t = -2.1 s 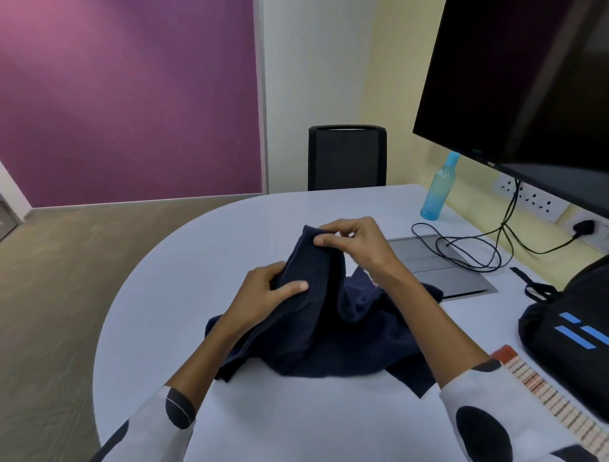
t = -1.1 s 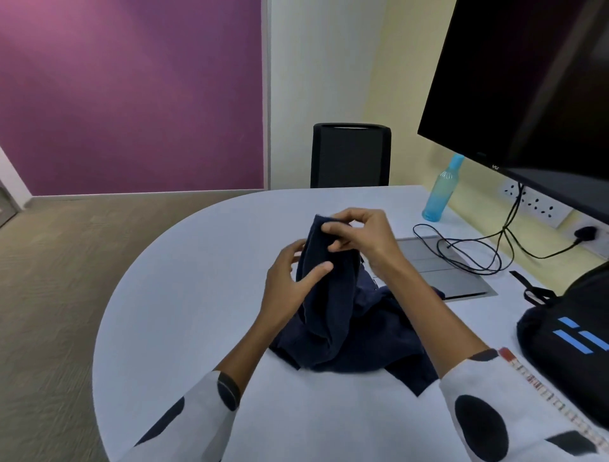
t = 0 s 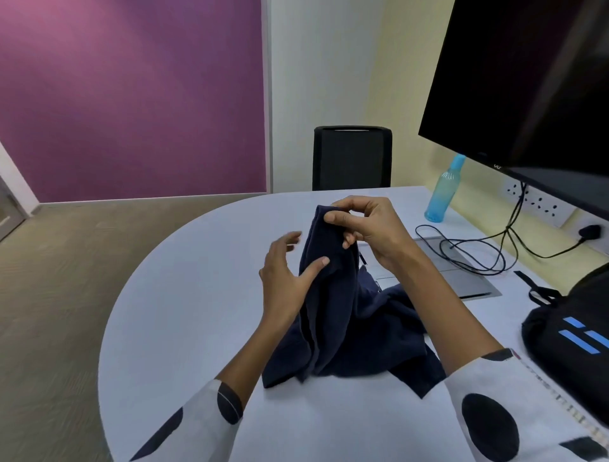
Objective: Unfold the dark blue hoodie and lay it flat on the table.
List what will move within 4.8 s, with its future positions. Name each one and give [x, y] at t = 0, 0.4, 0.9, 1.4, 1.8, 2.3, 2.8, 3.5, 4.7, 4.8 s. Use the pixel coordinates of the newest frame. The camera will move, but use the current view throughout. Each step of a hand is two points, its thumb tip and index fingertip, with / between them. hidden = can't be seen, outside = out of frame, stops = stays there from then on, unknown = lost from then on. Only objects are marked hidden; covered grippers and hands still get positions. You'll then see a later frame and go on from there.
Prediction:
dark blue hoodie: [343, 319] [347, 310] [348, 328] [344, 336] [346, 308] [357, 319] [347, 321] [352, 283] [341, 293] [341, 290]
left hand: [328, 258]/[305, 236] [305, 304]/[303, 315] [321, 278]/[324, 288] [303, 287]/[300, 286] [260, 338]/[267, 336] [295, 287]/[301, 282] [303, 224]/[310, 222] [293, 199]/[287, 195] [320, 201]/[290, 212] [312, 198]/[286, 211]
right hand: [327, 217]/[328, 214] [371, 185]/[371, 184] [328, 259]/[324, 246] [307, 286]/[306, 278] [344, 225]/[347, 219] [330, 242]/[331, 229] [312, 269]/[323, 264] [371, 185]/[370, 202] [398, 293]/[401, 283] [419, 277]/[413, 271]

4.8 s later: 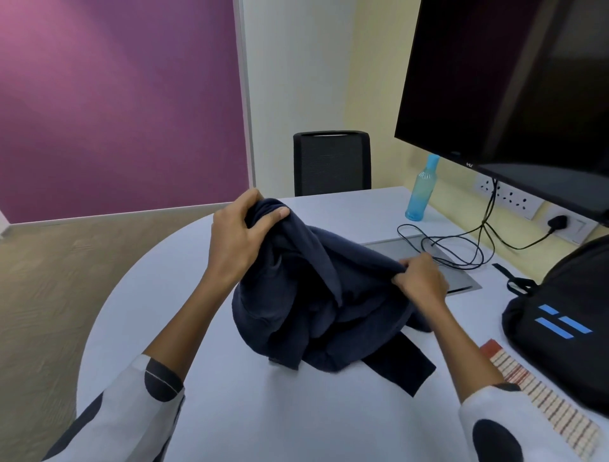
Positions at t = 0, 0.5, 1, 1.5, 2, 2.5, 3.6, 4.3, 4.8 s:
dark blue hoodie: [322, 295] [309, 291] [272, 322] [263, 303] [279, 278] [306, 305] [298, 317] [297, 325] [300, 321]
left hand: [285, 206]/[260, 220] [254, 171]/[234, 190] [217, 194]/[195, 214] [180, 207]/[156, 228] [225, 188]/[217, 180] [309, 231]/[310, 229] [280, 205]/[280, 205] [260, 215]/[259, 214] [248, 239]/[249, 235]
right hand: [398, 277]/[392, 271] [368, 224]/[356, 218] [285, 310]/[291, 302] [339, 262]/[342, 270] [349, 188]/[345, 194] [330, 300]/[332, 262] [315, 274]/[338, 274] [324, 347]/[340, 345] [360, 254]/[359, 261]

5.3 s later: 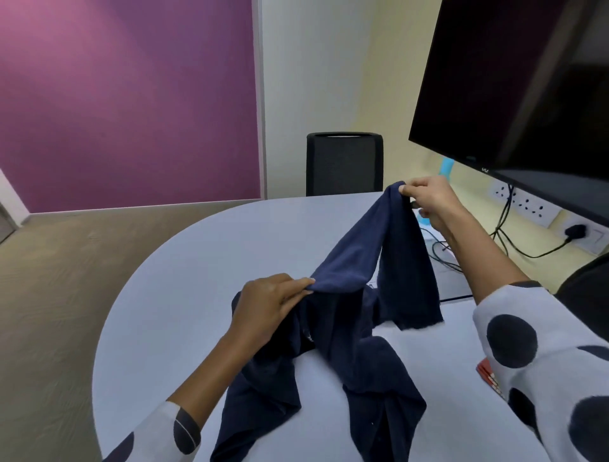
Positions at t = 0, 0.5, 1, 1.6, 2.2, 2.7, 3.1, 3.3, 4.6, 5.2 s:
dark blue hoodie: [328, 324] [319, 340] [316, 326] [310, 284] [305, 327] [289, 319] [277, 258] [278, 226] [326, 298] [323, 287]
left hand: [309, 290]/[314, 281] [300, 268]/[301, 275] [300, 248]/[300, 246] [274, 174]/[266, 171] [281, 224]/[276, 222] [245, 210]/[236, 206] [221, 152]/[208, 153] [219, 105]/[211, 124] [331, 268]/[326, 253] [228, 264]/[234, 263]
right hand: [401, 190]/[400, 194] [321, 262]/[311, 250] [335, 273]/[333, 268] [382, 174]/[376, 160] [355, 316]/[358, 277] [399, 333]/[392, 322] [429, 216]/[413, 207] [419, 173]/[411, 162] [345, 272]/[335, 258] [422, 254]/[409, 249]

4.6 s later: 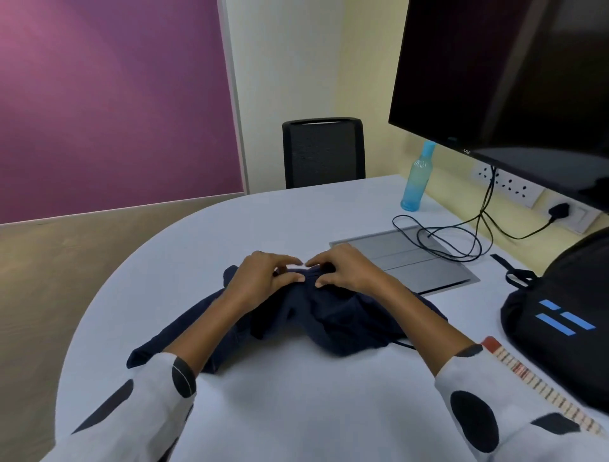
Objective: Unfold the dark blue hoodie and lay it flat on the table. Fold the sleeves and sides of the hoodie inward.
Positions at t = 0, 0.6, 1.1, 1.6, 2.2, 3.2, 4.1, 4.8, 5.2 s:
dark blue hoodie: [300, 310] [297, 297] [303, 355] [292, 333] [268, 221] [265, 343] [252, 377] [247, 378] [256, 371]
left hand: [302, 278]/[298, 260] [188, 282]/[195, 279] [149, 429]/[165, 428] [170, 312]/[180, 301] [162, 123]/[174, 92] [102, 413]/[145, 379] outside/[178, 422] [180, 442]/[156, 442] [174, 397]/[158, 400]
right hand: [320, 279]/[309, 264] [402, 252]/[389, 247] [414, 390]/[405, 398] [365, 340]/[377, 331] [364, 155]/[371, 155] [353, 402]/[322, 393] outside/[261, 436] [214, 429]/[240, 388] [218, 391]/[232, 376]

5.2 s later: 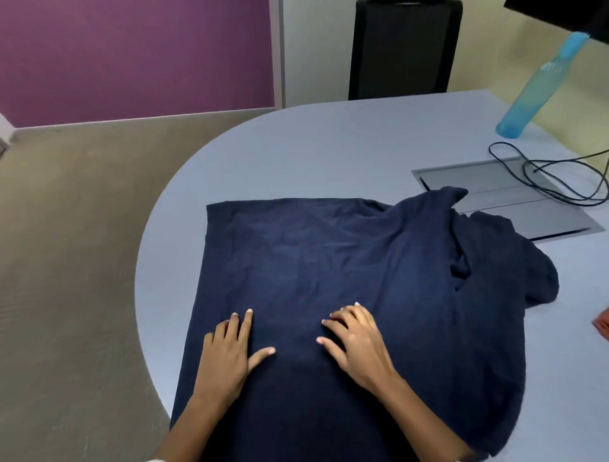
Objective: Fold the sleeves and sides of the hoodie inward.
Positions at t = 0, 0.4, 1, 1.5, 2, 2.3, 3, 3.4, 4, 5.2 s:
dark blue hoodie: [357, 314] [358, 291] [336, 294] [356, 299] [408, 303] [383, 311] [366, 321] [371, 319] [375, 317] [399, 312]
left hand: [270, 334]/[244, 332] [284, 275]/[270, 248] [270, 270]/[246, 248] [445, 333]/[431, 320] [593, 354]/[588, 311] [578, 397]/[549, 352] [413, 387]/[377, 342] [425, 374]/[391, 334] [426, 377]/[387, 337] [444, 330]/[400, 285]
right hand: [318, 332]/[325, 315] [298, 311]/[305, 279] [419, 263]/[406, 251] [521, 277]/[530, 286] [581, 306]/outside [533, 342]/[525, 343] [547, 389]/[545, 394] [508, 381]/[485, 368] [512, 372]/[504, 373] [492, 289]/[484, 269]

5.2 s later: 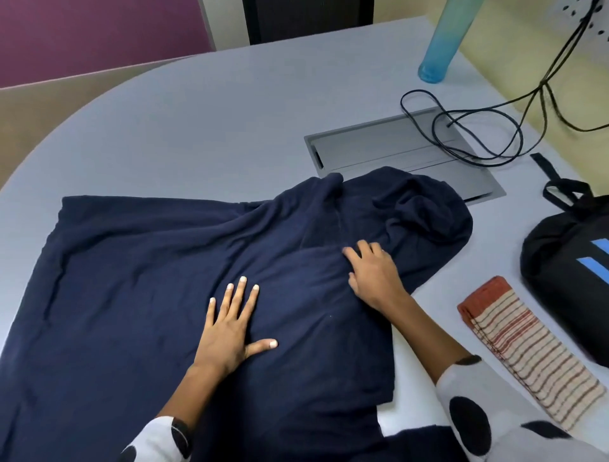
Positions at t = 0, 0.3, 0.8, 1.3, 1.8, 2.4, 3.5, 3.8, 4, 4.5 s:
dark blue hoodie: [243, 319] [242, 315] [259, 276] [249, 244] [253, 250] [256, 241] [253, 227] [264, 223] [266, 226] [261, 225]
left hand: [278, 340]/[254, 285] [256, 279]/[252, 273] [232, 203]/[239, 191] [201, 142]/[204, 147] [276, 198]/[276, 178] [271, 218]/[268, 186] [268, 172]/[278, 168] [274, 155]/[272, 139] [265, 149]/[257, 134] [262, 152]/[256, 138]
right hand: [359, 280]/[355, 257] [357, 256]/[355, 249] [352, 189]/[342, 182] [337, 128]/[334, 120] [301, 171]/[296, 162] [323, 147]/[324, 133] [279, 172]/[284, 157] [284, 163]/[293, 143] [284, 153]/[288, 136] [276, 180]/[303, 161]

